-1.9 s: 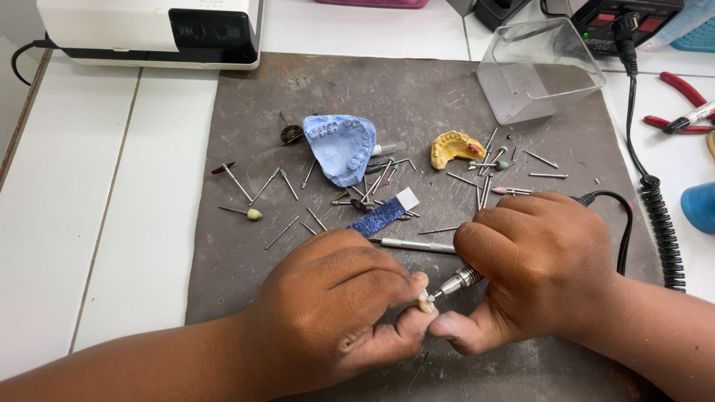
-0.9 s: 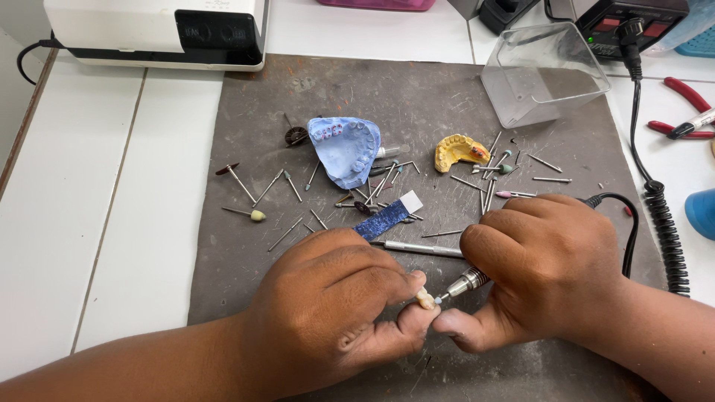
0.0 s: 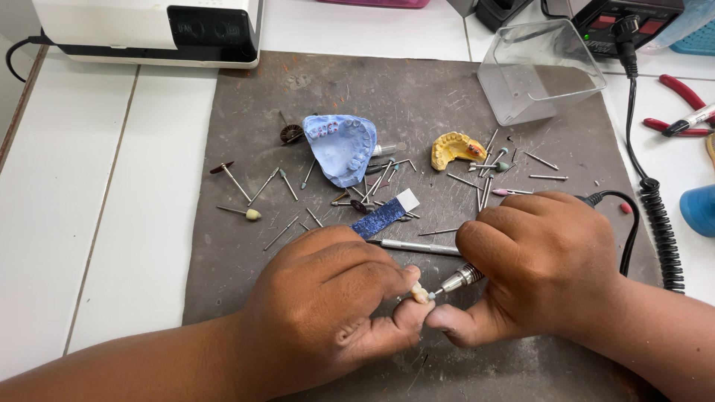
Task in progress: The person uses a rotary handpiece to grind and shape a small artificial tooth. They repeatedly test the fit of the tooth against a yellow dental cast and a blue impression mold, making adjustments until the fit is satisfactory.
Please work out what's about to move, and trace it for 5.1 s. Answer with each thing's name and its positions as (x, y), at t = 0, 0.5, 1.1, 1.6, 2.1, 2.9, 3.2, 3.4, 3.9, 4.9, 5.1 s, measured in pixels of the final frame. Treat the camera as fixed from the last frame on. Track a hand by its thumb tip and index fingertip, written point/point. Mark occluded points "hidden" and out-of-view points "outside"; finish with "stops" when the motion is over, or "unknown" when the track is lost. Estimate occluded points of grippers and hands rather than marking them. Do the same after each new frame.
small ivory artificial tooth: (419, 294) (419, 295) (418, 292) (414, 283) (417, 279) (430, 282) (432, 291) (430, 290) (431, 294) (425, 303) (424, 300)
black and silver rotary handpiece: (469, 274) (466, 278) (471, 268) (484, 304) (489, 298) (501, 291) (501, 296) (498, 295) (496, 291) (468, 271) (468, 270)
left hand: (423, 313)/(403, 287) (425, 315)/(405, 286) (422, 306)/(408, 280) (420, 298)/(399, 277) (424, 304)/(403, 281) (432, 314)/(420, 286) (434, 319)/(416, 279) (435, 318)/(417, 277) (431, 322)/(429, 271) (424, 329)/(411, 298) (421, 326)/(409, 296)
right hand: (422, 307)/(494, 262) (421, 310)/(488, 263) (417, 304)/(496, 257) (432, 308)/(427, 266) (443, 294)/(432, 264) (444, 286)/(445, 264) (442, 294)/(439, 268) (438, 295)/(441, 267) (444, 299)/(466, 277) (433, 303)/(486, 260) (432, 301)/(486, 259)

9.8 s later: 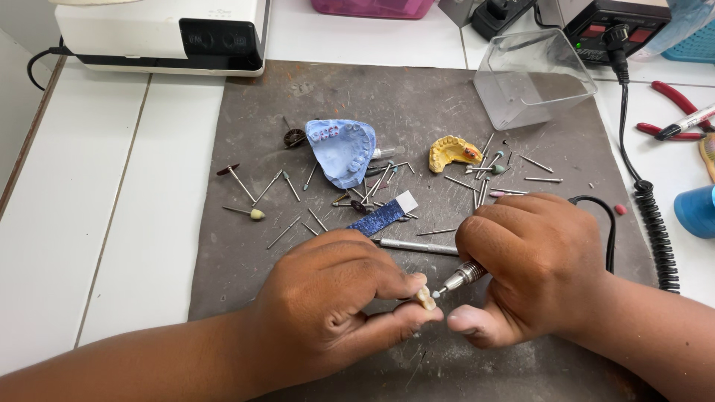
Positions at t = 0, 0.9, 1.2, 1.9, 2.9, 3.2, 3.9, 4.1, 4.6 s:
left hand: (430, 323)/(411, 291) (425, 317)/(409, 290) (426, 319)/(412, 288) (425, 317)/(410, 290) (424, 322)/(421, 277) (425, 311)/(425, 273) (423, 312)/(426, 284) (426, 312)/(423, 285) (423, 307)/(421, 279)
right hand: (438, 314)/(482, 258) (423, 314)/(484, 262) (424, 316)/(483, 263) (428, 314)/(485, 260) (437, 313)/(486, 255) (430, 309)/(487, 252) (420, 315)/(488, 259) (422, 313)/(489, 256) (421, 306)/(488, 255)

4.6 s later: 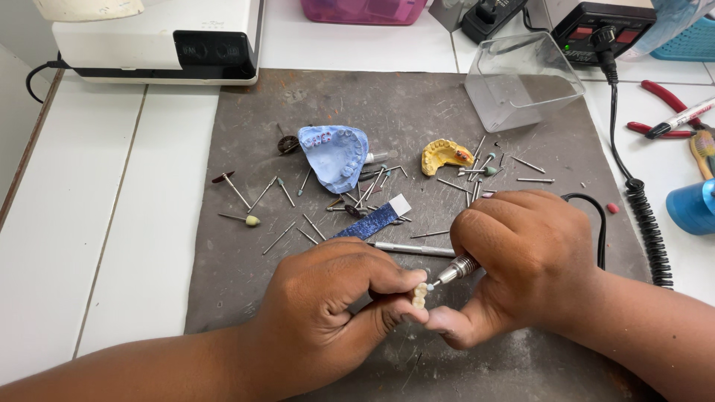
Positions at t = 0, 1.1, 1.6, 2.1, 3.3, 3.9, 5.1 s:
small ivory artificial tooth: (419, 295) (417, 289) (406, 299) (408, 300) (408, 292) (411, 285) (381, 293)
black and silver rotary handpiece: (465, 265) (467, 260) (455, 270) (452, 271) (460, 264) (444, 150) (469, 241)
left hand: (417, 309)/(413, 282) (417, 314)/(399, 286) (410, 319)/(390, 298) (409, 317)/(392, 300) (411, 316)/(390, 292) (422, 307)/(394, 279) (395, 320)/(363, 282)
right hand: (416, 309)/(481, 256) (420, 302)/(487, 252) (407, 306)/(480, 256) (410, 305)/(478, 255) (420, 304)/(481, 252) (449, 169)/(442, 147) (479, 240)/(471, 210)

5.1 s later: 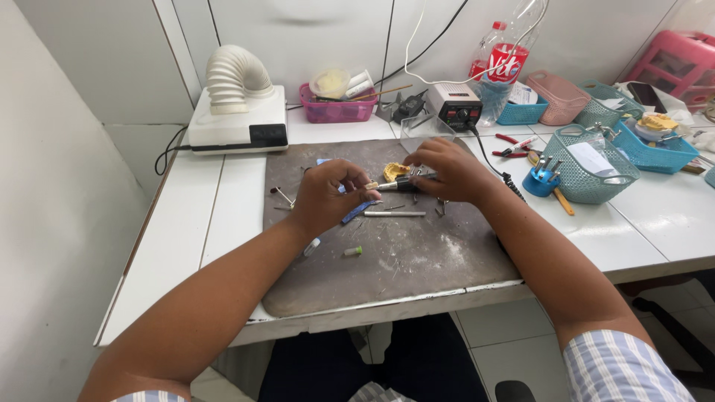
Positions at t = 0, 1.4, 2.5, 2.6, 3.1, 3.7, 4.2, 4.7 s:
small ivory artificial tooth: (371, 186) (394, 229) (395, 231) (395, 230) (395, 230) (398, 230) (398, 226) (401, 223)
left hand: (378, 197)/(363, 185) (397, 237)/(383, 228) (395, 241)/(385, 230) (396, 240)/(385, 229) (399, 239)/(384, 231) (397, 237)/(387, 228) (393, 234)/(389, 226) (392, 231)/(389, 222)
right hand: (415, 182)/(408, 166) (404, 235)/(397, 225) (402, 236)/(397, 226) (402, 236)/(397, 226) (403, 236)/(399, 226) (405, 231)/(404, 231) (408, 224)/(406, 230) (408, 217)/(410, 233)

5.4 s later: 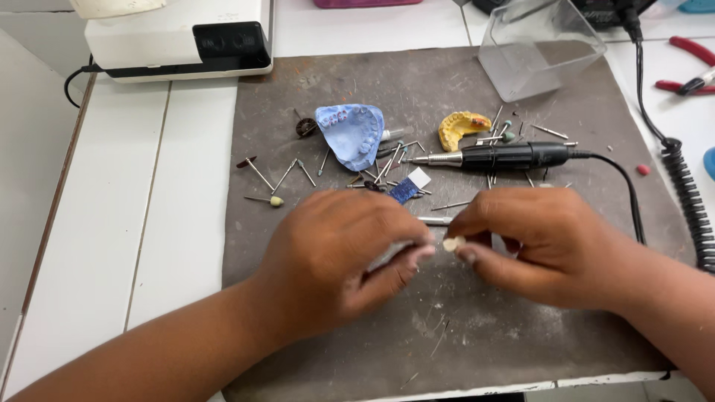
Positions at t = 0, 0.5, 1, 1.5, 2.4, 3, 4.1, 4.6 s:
small ivory artificial tooth: (452, 242) (478, 202) (491, 156) (560, 59) (505, 64) (476, 80) (499, 19) (408, 90)
yellow dental cast: (463, 125) (463, 125) (463, 125) (463, 125) (463, 125) (463, 125) (465, 100) (387, 116)
small clear tube with pale blue cap: hidden outside outside outside (305, 357) (309, 314) hidden (312, 266)
left hand: (421, 258)/(417, 240) (406, 262)/(392, 237) (354, 310)/(333, 252) (314, 306)/(311, 274) (297, 315)/(302, 273) (294, 310)/(305, 273) (462, 112)/(443, 97) (402, 131)/(393, 111)
right hand: (463, 254)/(454, 240) (485, 215)/(481, 191) (502, 172)/(503, 152) (562, 59)/(549, 74) (503, 67)/(503, 68) (479, 81)/(481, 85) (508, 12)/(494, 27) (423, 105)/(414, 84)

